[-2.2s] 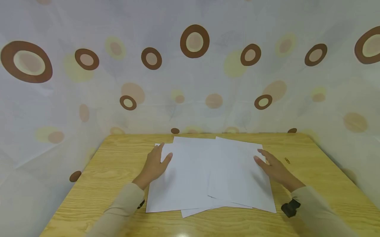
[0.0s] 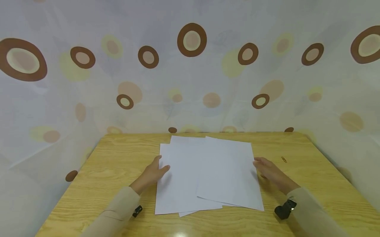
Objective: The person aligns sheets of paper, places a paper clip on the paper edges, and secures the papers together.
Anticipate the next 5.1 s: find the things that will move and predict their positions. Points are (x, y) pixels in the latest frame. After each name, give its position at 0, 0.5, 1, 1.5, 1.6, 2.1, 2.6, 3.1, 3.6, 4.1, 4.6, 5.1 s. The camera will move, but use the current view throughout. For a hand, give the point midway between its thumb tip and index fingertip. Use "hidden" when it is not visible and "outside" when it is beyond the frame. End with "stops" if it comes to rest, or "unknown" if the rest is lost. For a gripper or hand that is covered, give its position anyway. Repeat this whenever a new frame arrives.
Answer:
left hand: (170, 159) (169, 168) (172, 171) (175, 171) (176, 171) (179, 171) (174, 161) (176, 157) (177, 157) (182, 158) (185, 158) (185, 162)
right hand: (255, 158) (261, 164) (256, 165) (251, 164) (250, 164) (248, 163) (254, 158) (251, 155) (248, 155) (247, 156) (245, 158) (243, 159)

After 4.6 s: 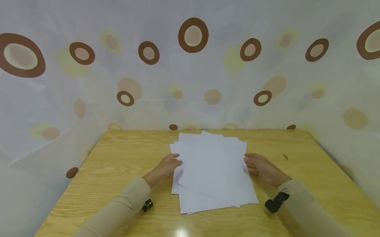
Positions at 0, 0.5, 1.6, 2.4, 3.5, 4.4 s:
left hand: (186, 156) (186, 160) (186, 169) (189, 170) stops
right hand: (247, 156) (245, 157) (244, 164) (243, 163) (238, 162) (242, 162)

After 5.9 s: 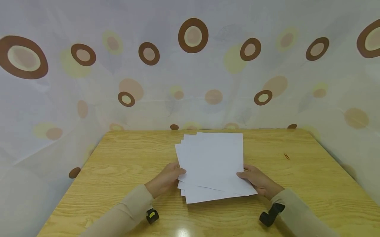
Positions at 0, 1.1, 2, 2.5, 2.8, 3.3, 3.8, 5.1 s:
stack of white paper sheets: (213, 166) (212, 166) (213, 162) (212, 156) (213, 142) (214, 126) (215, 120) (215, 132)
left hand: (191, 165) (190, 165) (191, 158) (190, 156) (188, 149) (186, 140) (187, 136) (189, 148)
right hand: (238, 168) (238, 168) (240, 164) (240, 158) (239, 152) (240, 143) (240, 140) (239, 150)

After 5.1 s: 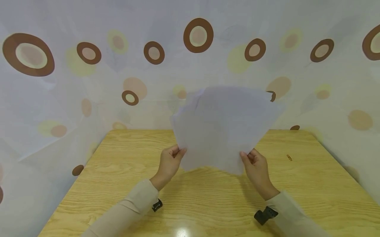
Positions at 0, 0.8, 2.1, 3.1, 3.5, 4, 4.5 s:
stack of white paper sheets: (218, 132) (219, 131) (218, 134) (219, 139) (218, 140) (218, 141) (218, 145)
left hand: (193, 147) (193, 149) (195, 152) (195, 143) (194, 139) stops
right hand: (242, 150) (242, 151) (241, 150) (247, 139) (247, 137) (248, 134) (244, 137)

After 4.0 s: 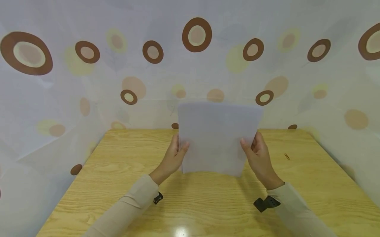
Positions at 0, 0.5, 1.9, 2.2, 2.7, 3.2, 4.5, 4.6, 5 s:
left hand: (192, 136) (193, 137) (195, 134) (195, 134) (196, 134) (198, 140) (196, 130) (197, 125) (199, 124)
right hand: (246, 133) (242, 136) (240, 137) (239, 138) (240, 137) (238, 140) (236, 139) (238, 134) (239, 123)

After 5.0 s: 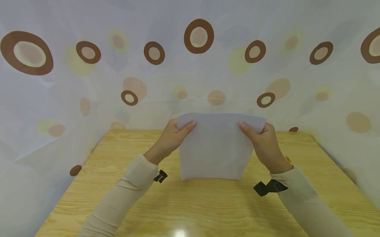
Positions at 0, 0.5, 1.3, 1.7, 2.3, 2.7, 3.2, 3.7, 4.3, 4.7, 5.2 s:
left hand: (201, 126) (203, 130) (203, 138) (203, 145) (201, 138) (200, 129) (200, 129) (202, 129) (199, 132) (202, 134) (203, 128)
right hand: (241, 125) (238, 131) (234, 145) (231, 154) (240, 142) (244, 127) (235, 115) (225, 120) (260, 123) (253, 128) (245, 130)

